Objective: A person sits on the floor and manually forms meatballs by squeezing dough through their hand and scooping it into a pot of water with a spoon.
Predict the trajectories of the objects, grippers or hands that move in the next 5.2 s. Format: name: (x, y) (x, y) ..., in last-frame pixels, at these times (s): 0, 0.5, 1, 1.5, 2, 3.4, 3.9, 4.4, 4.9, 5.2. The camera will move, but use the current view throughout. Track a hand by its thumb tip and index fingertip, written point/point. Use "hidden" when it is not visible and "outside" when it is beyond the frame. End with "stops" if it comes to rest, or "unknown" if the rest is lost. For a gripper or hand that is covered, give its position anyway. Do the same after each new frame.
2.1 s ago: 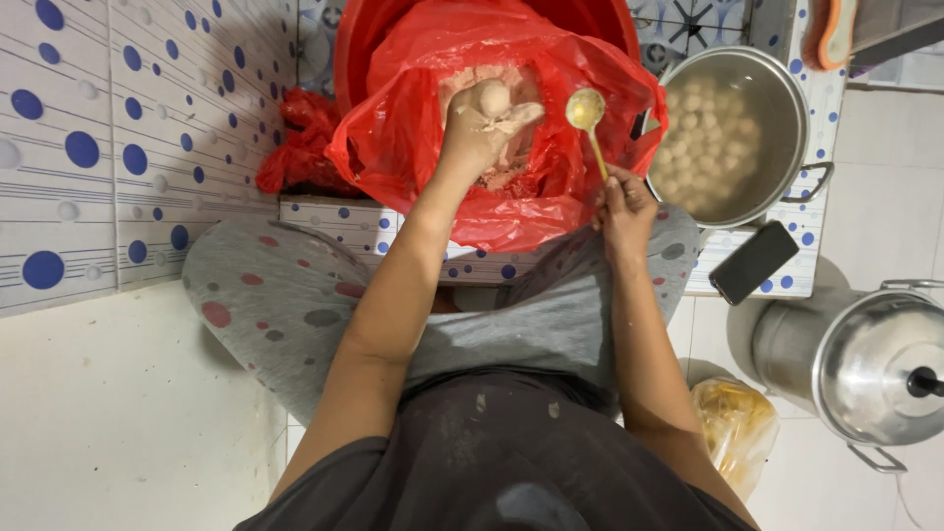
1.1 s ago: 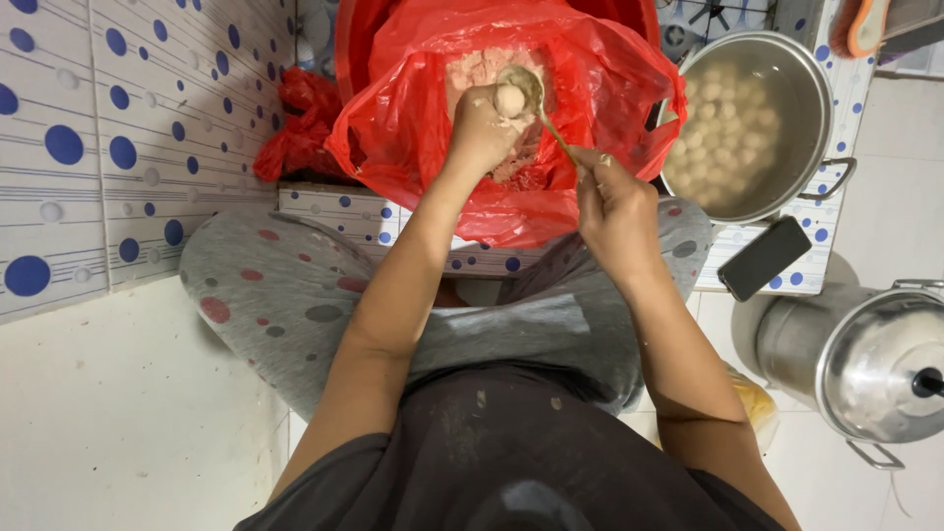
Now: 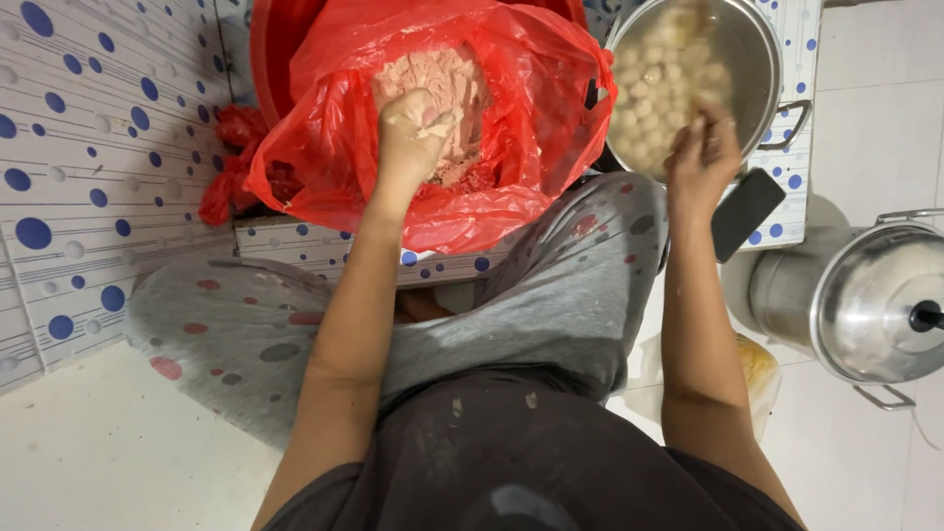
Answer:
gold metal spoon: (693, 62) (491, 179) (516, 136) (535, 121) (531, 124) (478, 104) (482, 150) (708, 134) (718, 151) (674, 145)
handful of pink meat dough: (435, 125) (443, 112) (406, 112) (433, 120) (421, 128) (443, 130) (438, 132) (435, 135) stops
pale round meatball: hidden hidden hidden hidden (412, 106) (428, 107) (451, 133) (691, 108) hidden hidden
left hand: (448, 117)/(426, 131) (493, 136)/(486, 126) (418, 90)/(417, 101) (448, 97)/(456, 113) (455, 116)/(434, 126) (475, 119)/(447, 120) (460, 148)/(461, 140) (438, 146)/(439, 137) (439, 146)/(436, 143) (442, 144)/(435, 144)
right hand: (699, 118)/(695, 104) (534, 197)/(517, 194) (562, 171)/(551, 160) (560, 162)/(550, 150) (555, 162)/(547, 150) (543, 171)/(519, 141) (530, 182)/(515, 177) (724, 173)/(715, 158) (729, 184)/(723, 172) (695, 169)/(686, 161)

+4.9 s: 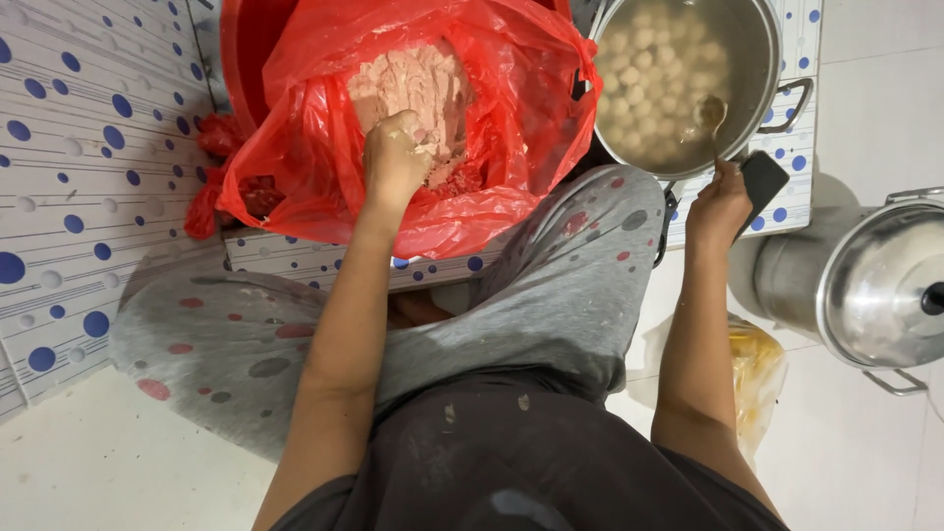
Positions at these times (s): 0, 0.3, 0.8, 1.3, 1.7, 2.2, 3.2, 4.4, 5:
gold metal spoon: (715, 139) (670, 133) (716, 108) (681, 95) (680, 94) (681, 94) (567, 114) (571, 107) (465, 82)
handful of pink meat dough: (419, 142) (420, 143) (408, 105) (426, 109) (446, 154) (428, 104) (405, 88) (437, 124) (432, 115)
left hand: (423, 148)/(420, 146) (427, 146)/(420, 146) (408, 134)/(434, 91) (464, 149)/(455, 121) (466, 174)/(452, 160) (414, 137)/(434, 71) (411, 77)/(424, 78) (466, 102)/(445, 84) (470, 105)/(449, 83)
right hand: (728, 172)/(721, 160) (692, 158)/(682, 150) (720, 159)/(716, 141) (681, 157)/(679, 137) (680, 155)/(677, 136) (680, 153)/(678, 137) (580, 171)/(578, 152) (587, 170)/(586, 149) (545, 153)/(512, 120)

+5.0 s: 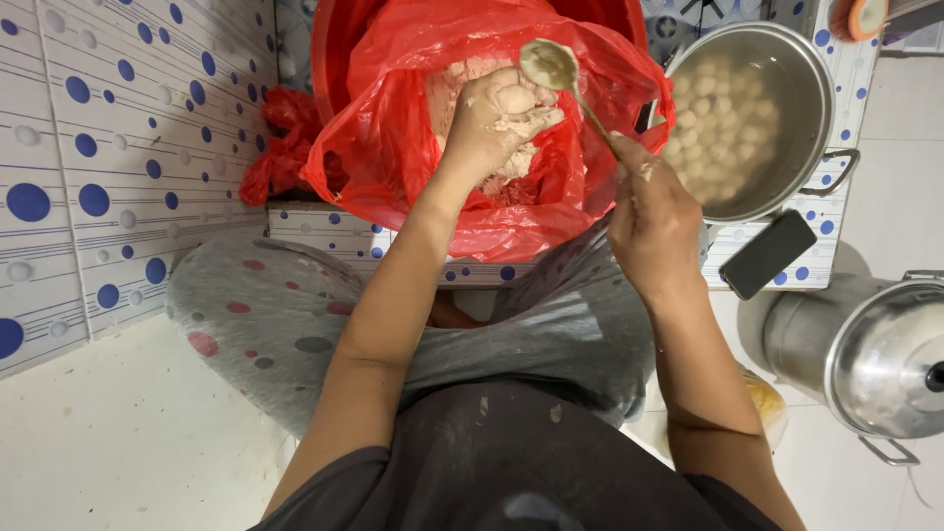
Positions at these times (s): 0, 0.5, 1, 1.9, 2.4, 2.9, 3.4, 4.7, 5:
gold metal spoon: (578, 99) (548, 122) (724, 119) (570, 161) (589, 162) (599, 147) (601, 146) (604, 144) (618, 124)
handful of pink meat dough: (524, 124) (512, 131) (508, 124) (517, 108) (485, 100) (490, 101) (504, 101) (510, 127) (515, 117)
pale round meatball: (515, 99) (514, 104) (707, 80) hidden hidden hidden hidden hidden hidden
left hand: (562, 121)/(547, 97) (524, 133)/(528, 111) (516, 119)/(516, 111) (537, 74)/(532, 67) (512, 95)/(507, 84) (517, 93)/(505, 85) (544, 100)/(525, 94) (553, 110)/(522, 113) (547, 108)/(540, 101)
right hand: (638, 177)/(619, 142) (598, 185)/(580, 155) (745, 169)/(731, 169) (598, 198)/(591, 192) (611, 201)/(602, 194) (611, 190)/(602, 180) (608, 184)/(603, 176) (612, 187)/(606, 177) (637, 181)/(630, 163)

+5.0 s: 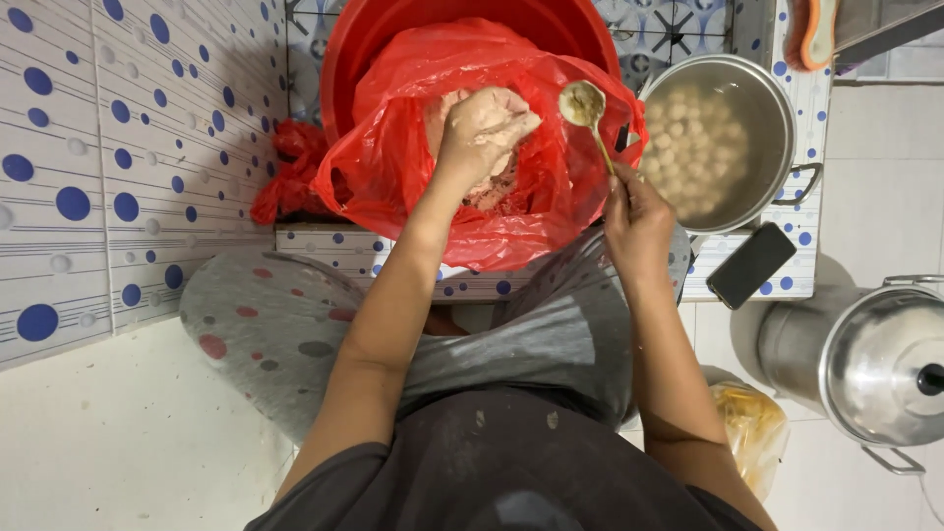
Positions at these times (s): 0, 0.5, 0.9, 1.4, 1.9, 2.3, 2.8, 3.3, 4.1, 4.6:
gold metal spoon: (596, 133) (538, 124) (541, 166) (728, 154) (665, 131) (546, 192) (566, 178) (542, 188) stops
handful of pink meat dough: (504, 130) (503, 150) (497, 148) (490, 146) (504, 130) (525, 122) (463, 136) (465, 137) (471, 138) (476, 148)
pale round meatball: (499, 108) (497, 121) (515, 148) (717, 129) hidden hidden hidden hidden hidden hidden
left hand: (533, 122)/(526, 116) (535, 139)/(526, 132) (504, 149)/(505, 145) (493, 156)/(497, 133) (533, 133)/(526, 120) (565, 151)/(557, 145) (488, 135)/(477, 135) (482, 149)/(480, 111) (508, 135)/(485, 116) (496, 135)/(493, 133)
right hand: (615, 183)/(608, 167) (585, 182)/(566, 145) (577, 194)/(564, 184) (736, 179)/(730, 173) (681, 169)/(675, 166) (581, 217)/(568, 210) (588, 208)/(580, 197) (559, 217)/(552, 207) stops

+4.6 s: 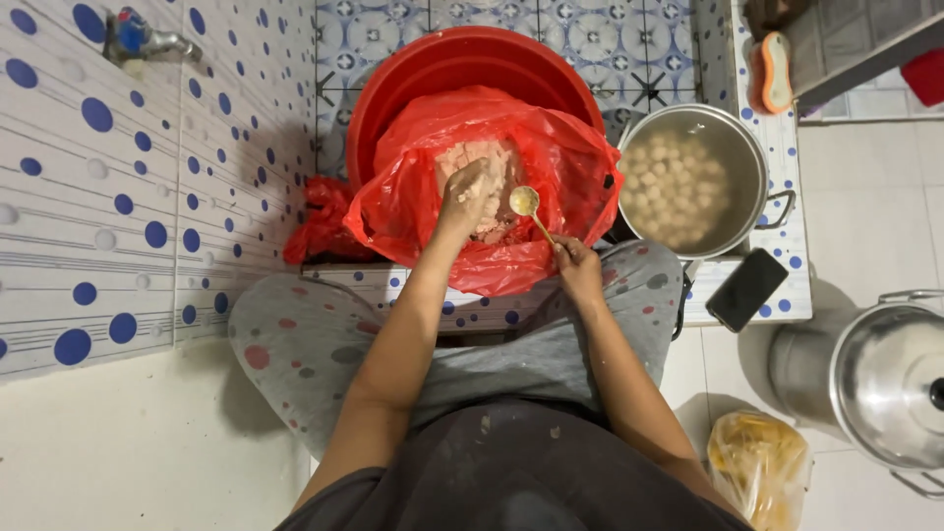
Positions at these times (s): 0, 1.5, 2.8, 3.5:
gold metal spoon: (537, 220) (508, 195) (625, 159) (538, 234)
handful of pink meat dough: (478, 184) (488, 201) (488, 195) (486, 194)
left hand: (494, 173)/(492, 171) (499, 192)/(493, 193) (509, 198)/(503, 173) (499, 196)/(493, 186)
right hand: (556, 244)/(548, 237) (543, 229)/(528, 215) (649, 200)/(640, 198) (566, 269)/(554, 257)

